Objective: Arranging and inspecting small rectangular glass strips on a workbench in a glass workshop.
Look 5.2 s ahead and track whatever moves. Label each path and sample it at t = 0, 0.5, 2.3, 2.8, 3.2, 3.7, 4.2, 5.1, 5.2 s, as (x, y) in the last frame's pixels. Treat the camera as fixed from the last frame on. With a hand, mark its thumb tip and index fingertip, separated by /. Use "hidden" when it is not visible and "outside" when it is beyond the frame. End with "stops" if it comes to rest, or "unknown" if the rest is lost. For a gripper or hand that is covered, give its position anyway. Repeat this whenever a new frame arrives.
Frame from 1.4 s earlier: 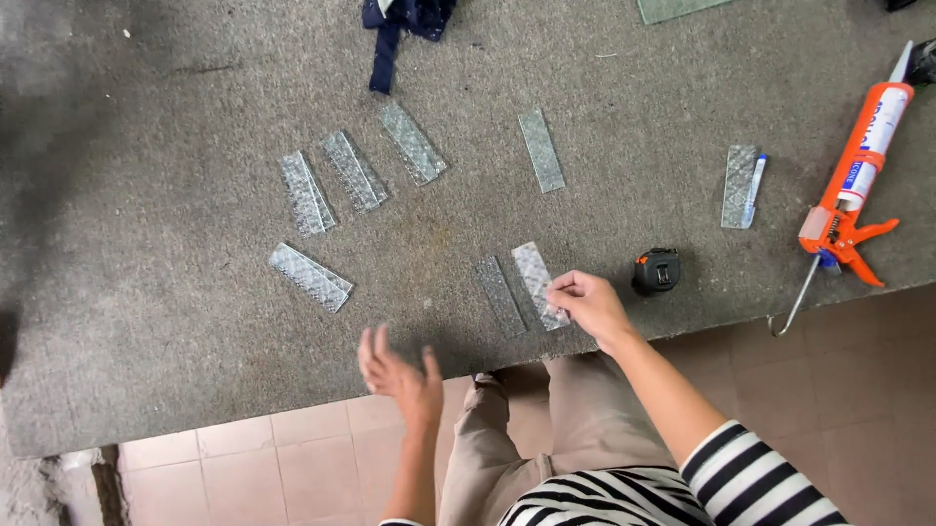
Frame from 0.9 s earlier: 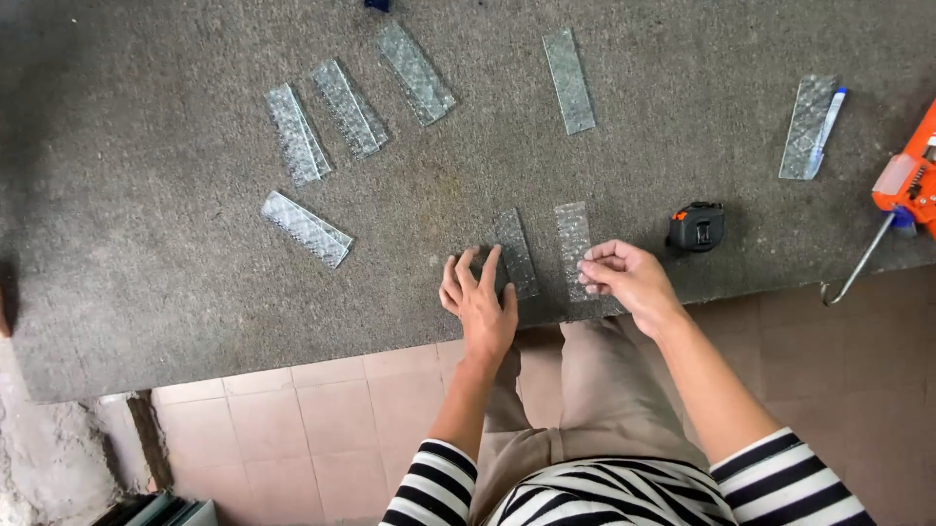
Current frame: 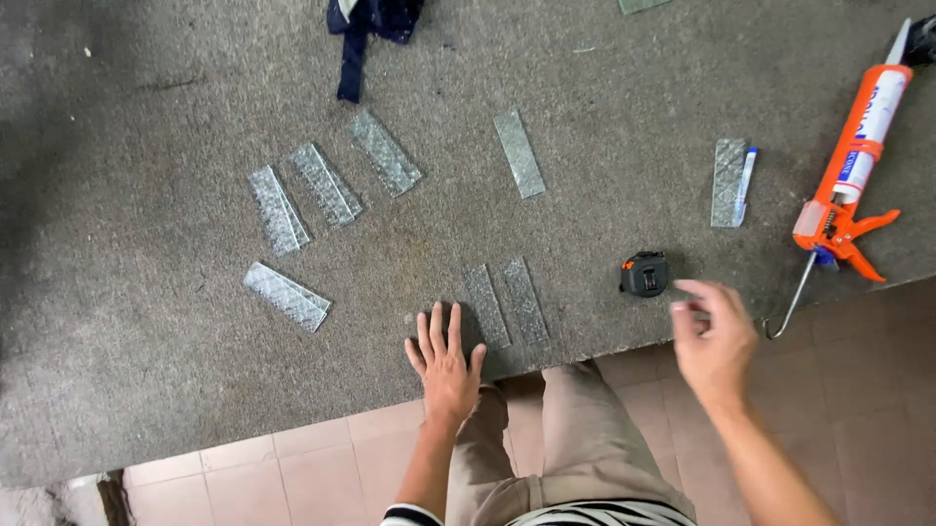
orange caulking gun: (850, 175) (876, 173) outside (627, 493) (611, 509) (606, 503) (602, 498) (593, 519) (597, 521)
right hand: (684, 306)/(681, 283) (823, 271)/(843, 213) (692, 509)/(684, 502) (645, 471)/(637, 456) (628, 463)/(621, 463) (630, 468)/(621, 469) (629, 464)/(623, 468) (624, 475)/(617, 478) (629, 477)/(618, 475)

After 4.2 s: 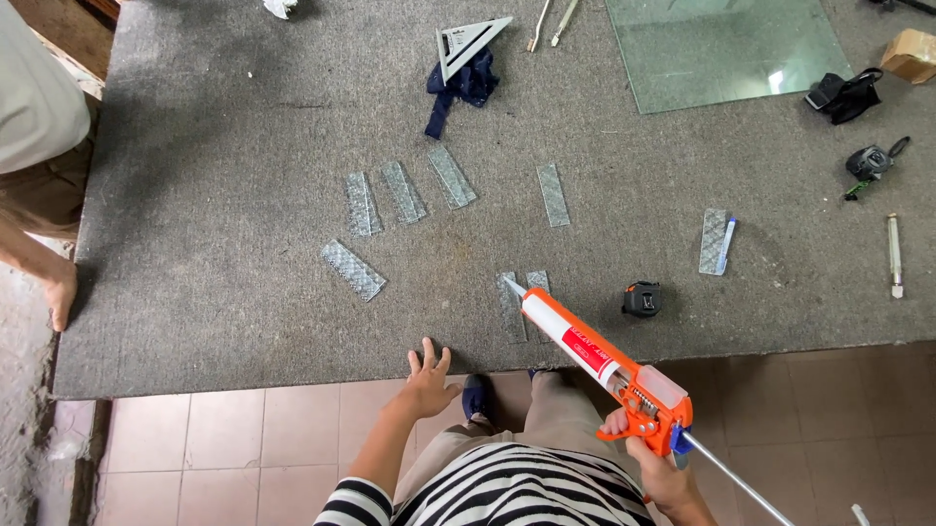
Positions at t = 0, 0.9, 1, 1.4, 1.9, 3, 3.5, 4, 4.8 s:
orange caulking gun: (610, 368) (608, 372) (611, 373) (665, 392) (664, 428) (655, 428) (655, 425) (688, 416) (790, 287)
left hand: (461, 385)/(446, 351) (458, 386)/(446, 352) (458, 386)/(446, 352) (461, 388)/(447, 352) (462, 388)/(447, 352) (458, 388)/(445, 352) (459, 388)/(445, 352) (460, 388)/(446, 351) (755, 203)/(732, 207)
right hand: (623, 431)/(618, 431) (619, 434)/(613, 435) (622, 436)/(613, 432) (683, 470)/(668, 459) (681, 503)/(669, 493) (669, 499)/(660, 491) (668, 496)/(660, 488) (705, 492)/(686, 475) (769, 360)/(807, 335)

